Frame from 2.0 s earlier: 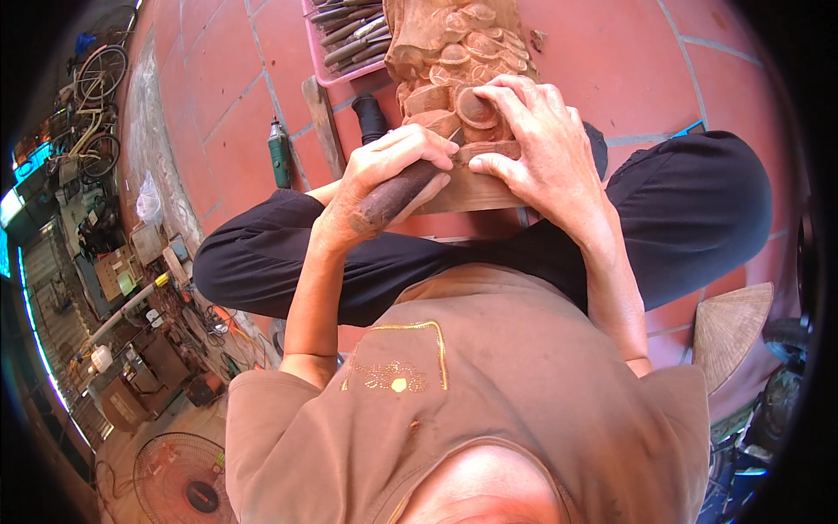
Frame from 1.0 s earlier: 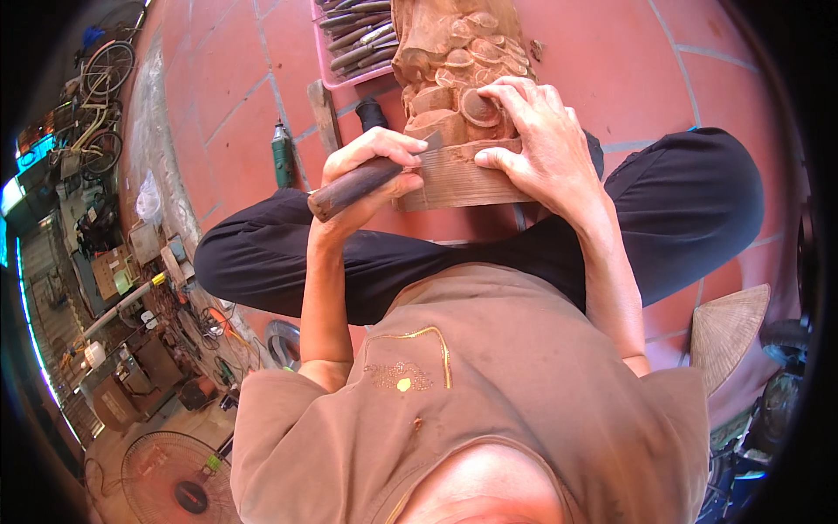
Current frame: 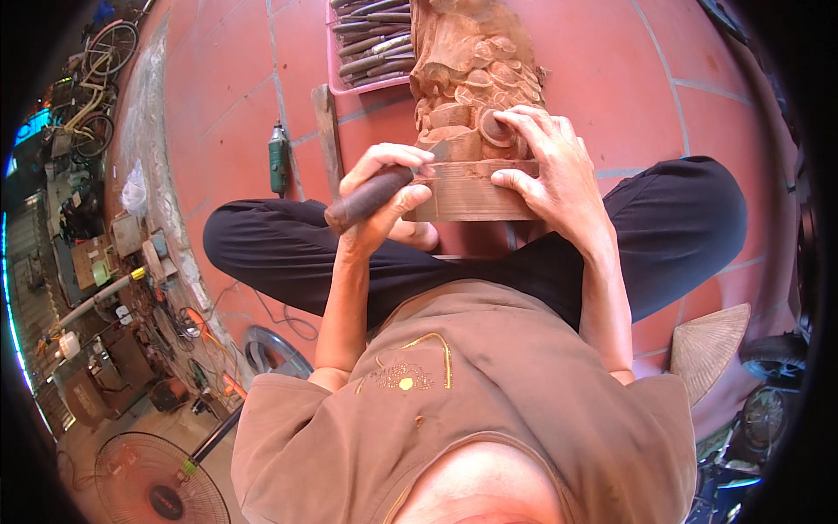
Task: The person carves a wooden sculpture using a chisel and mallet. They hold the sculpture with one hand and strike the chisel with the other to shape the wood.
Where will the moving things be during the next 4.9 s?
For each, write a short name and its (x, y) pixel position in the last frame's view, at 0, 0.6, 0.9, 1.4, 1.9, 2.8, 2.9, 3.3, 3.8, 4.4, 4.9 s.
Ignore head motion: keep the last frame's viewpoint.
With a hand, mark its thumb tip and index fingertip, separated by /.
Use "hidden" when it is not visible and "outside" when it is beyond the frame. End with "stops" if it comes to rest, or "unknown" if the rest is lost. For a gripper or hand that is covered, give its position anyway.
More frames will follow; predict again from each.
dark wooden-handled chisel: (380, 191) (373, 187) (357, 182) (394, 181) (418, 183) (550, 130) (555, 124) (568, 137) (569, 141) (571, 117) (558, 139)
left hand: (418, 189)/(410, 167) (408, 195)/(400, 175) (408, 181)/(397, 159) (453, 180)/(437, 153) (470, 176)/(453, 153) (520, 180)/(502, 108) (481, 144)/(468, 106) (463, 134)/(459, 115) (473, 150)/(466, 128) stops
right hand: (501, 174)/(504, 118) (500, 170)/(503, 113) (502, 160)/(504, 113) (526, 138)/(512, 114) (538, 133)/(518, 103) (503, 142)/(514, 99) (514, 134)/(524, 106) (517, 133)/(522, 118) (520, 139)/(525, 127) (522, 122)/(530, 108) (507, 142)/(514, 126)

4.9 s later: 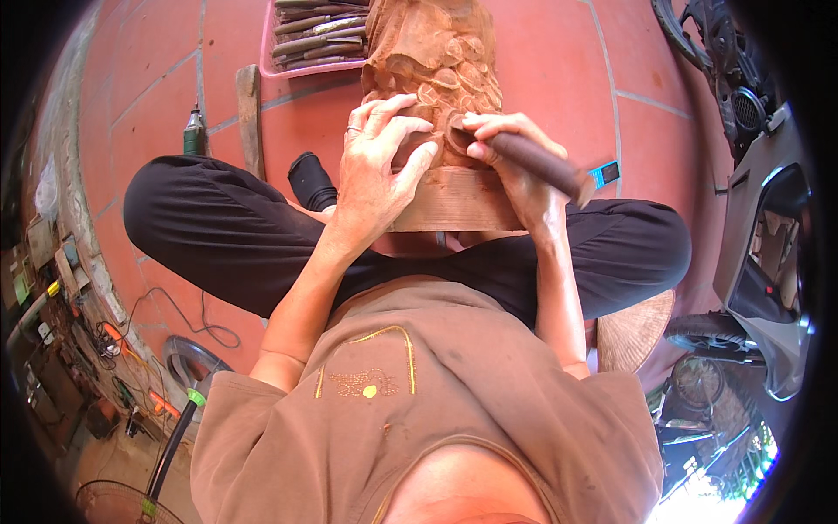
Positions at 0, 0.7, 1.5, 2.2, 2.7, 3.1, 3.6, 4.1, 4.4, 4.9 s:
dark wooden-handled chisel: (526, 155) (541, 184) (557, 149) (540, 112) (552, 114) (545, 113) (534, 126) (516, 172) (428, 180) (324, 133)
carved wooden sculpture: (437, 105) (436, 105) (438, 112) (434, 108) (437, 106) (436, 104) (433, 98) (428, 93) stops
left hand: (428, 149)/(424, 128) (427, 148)/(424, 128) (434, 157)/(429, 137) (432, 150)/(428, 130) (431, 149)/(425, 128) (431, 149)/(426, 130) (423, 147)/(421, 123) (382, 128)/(382, 100) (464, 196)/(453, 140) (366, 125)/(347, 110)
right hand: (471, 151)/(481, 136) (485, 174)/(496, 165) (515, 156)/(531, 133) (487, 117)/(510, 102) (503, 113)/(530, 108) (494, 115)/(524, 102) (474, 132)/(494, 112) (476, 167)/(476, 162) (464, 171)/(450, 147) (454, 156)/(461, 123)

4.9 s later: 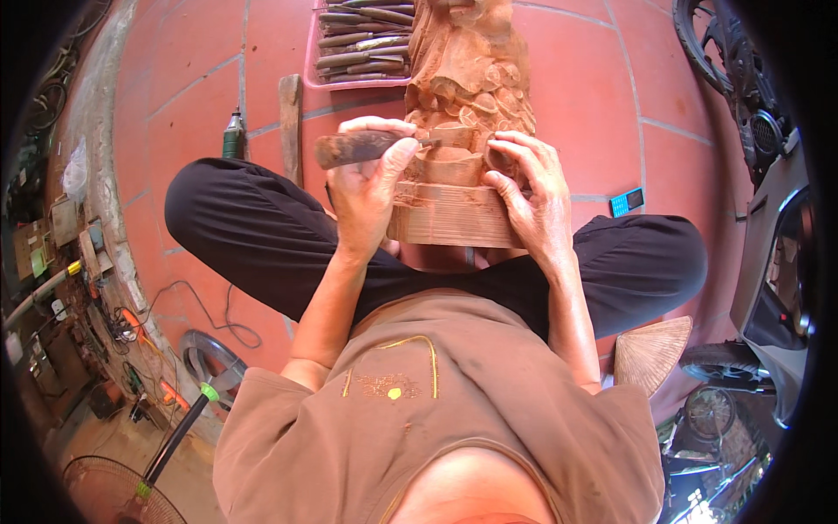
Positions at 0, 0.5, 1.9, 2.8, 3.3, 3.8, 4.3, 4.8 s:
dark wooden-handled chisel: (372, 145) (363, 140) (405, 168) (431, 179) (402, 162) (420, 161) (417, 139) (415, 131)
carved wooden sculpture: (467, 118) (469, 119) (481, 118) (491, 116) (498, 116) (504, 120) stops
left hand: (411, 141)/(394, 125) (410, 135)/(397, 120) (442, 156)/(436, 142) (452, 160)/(460, 150) (443, 164)/(435, 145) (462, 173)/(454, 146) (460, 158)/(450, 139) (464, 149)/(450, 124)

